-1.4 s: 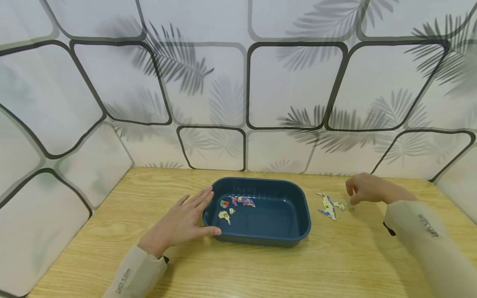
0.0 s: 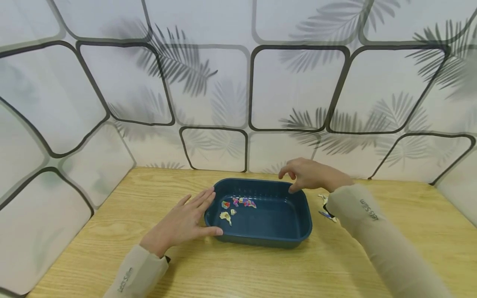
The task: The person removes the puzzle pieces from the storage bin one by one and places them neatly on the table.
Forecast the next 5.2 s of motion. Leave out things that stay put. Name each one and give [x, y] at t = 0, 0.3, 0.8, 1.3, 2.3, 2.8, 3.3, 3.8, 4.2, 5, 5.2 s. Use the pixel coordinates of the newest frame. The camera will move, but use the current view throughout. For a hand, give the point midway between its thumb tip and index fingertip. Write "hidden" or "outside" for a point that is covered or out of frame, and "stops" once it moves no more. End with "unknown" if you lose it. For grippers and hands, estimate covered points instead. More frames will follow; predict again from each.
right hand: [283, 186] [271, 189] [259, 197] [254, 200] [251, 203] [252, 201] [246, 204] [245, 205] [245, 206] [251, 199] [251, 196]

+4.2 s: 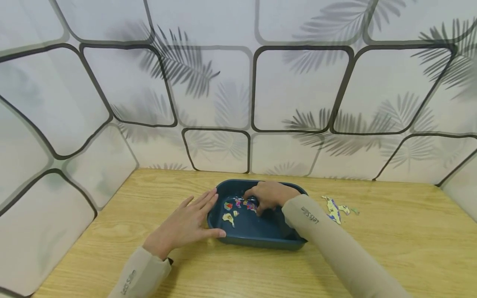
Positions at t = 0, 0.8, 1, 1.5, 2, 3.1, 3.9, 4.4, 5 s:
long purple multicolored puzzle piece: [250, 206] [254, 199] [255, 196] [256, 194] [264, 190] [291, 187] [318, 185] [330, 190] [347, 193]
right hand: [248, 207] [254, 201] [254, 197] [255, 196] [263, 192] [288, 189] [313, 188] [326, 192] [343, 195]

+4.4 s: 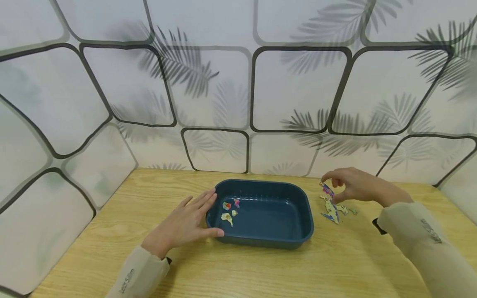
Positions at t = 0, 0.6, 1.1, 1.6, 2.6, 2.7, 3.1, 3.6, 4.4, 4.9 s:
long purple multicolored puzzle piece: [328, 190] [345, 193] [356, 200] [363, 204] [365, 211] stops
right hand: [324, 192] [341, 195] [353, 202] [361, 206] [360, 202] [355, 199] [330, 190] [302, 183] [266, 185] [254, 190]

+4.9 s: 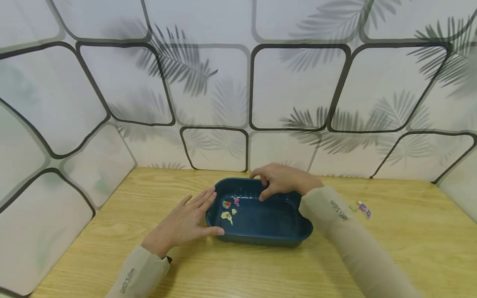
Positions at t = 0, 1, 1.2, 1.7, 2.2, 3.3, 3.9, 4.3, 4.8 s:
small pink puzzle piece: [236, 201] [236, 201] [236, 201] [236, 201] [238, 202] [240, 202] [249, 201] [254, 201] [259, 200]
right hand: [253, 189] [241, 200] [239, 201] [237, 203] [237, 205] [240, 206] [248, 203] [253, 202] [258, 202]

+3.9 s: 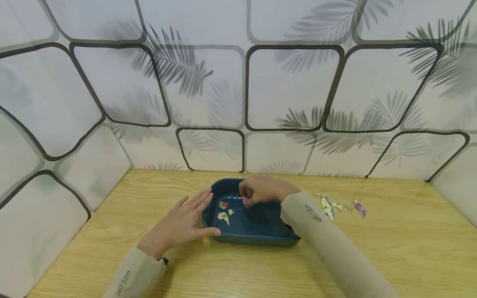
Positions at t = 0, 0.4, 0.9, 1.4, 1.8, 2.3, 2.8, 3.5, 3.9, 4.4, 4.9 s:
small pink puzzle piece: [245, 201] [251, 201] [256, 200] [267, 200] [282, 201] [307, 202] [347, 206] [375, 207] stops
right hand: [245, 203] [250, 203] [254, 202] [266, 202] [280, 204] [305, 204] [344, 207] [371, 209] [374, 209] stops

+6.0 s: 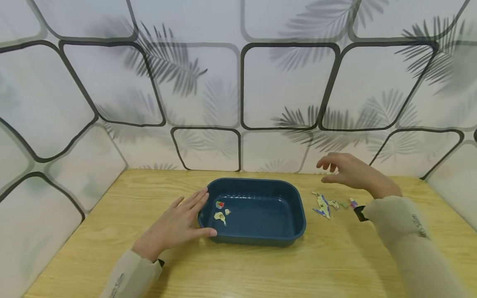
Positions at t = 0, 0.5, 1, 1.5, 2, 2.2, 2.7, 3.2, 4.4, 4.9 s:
right hand: [318, 175] [280, 176] [254, 180] [236, 190] [230, 201] [229, 204] [226, 209] [227, 210] [225, 211] [231, 207]

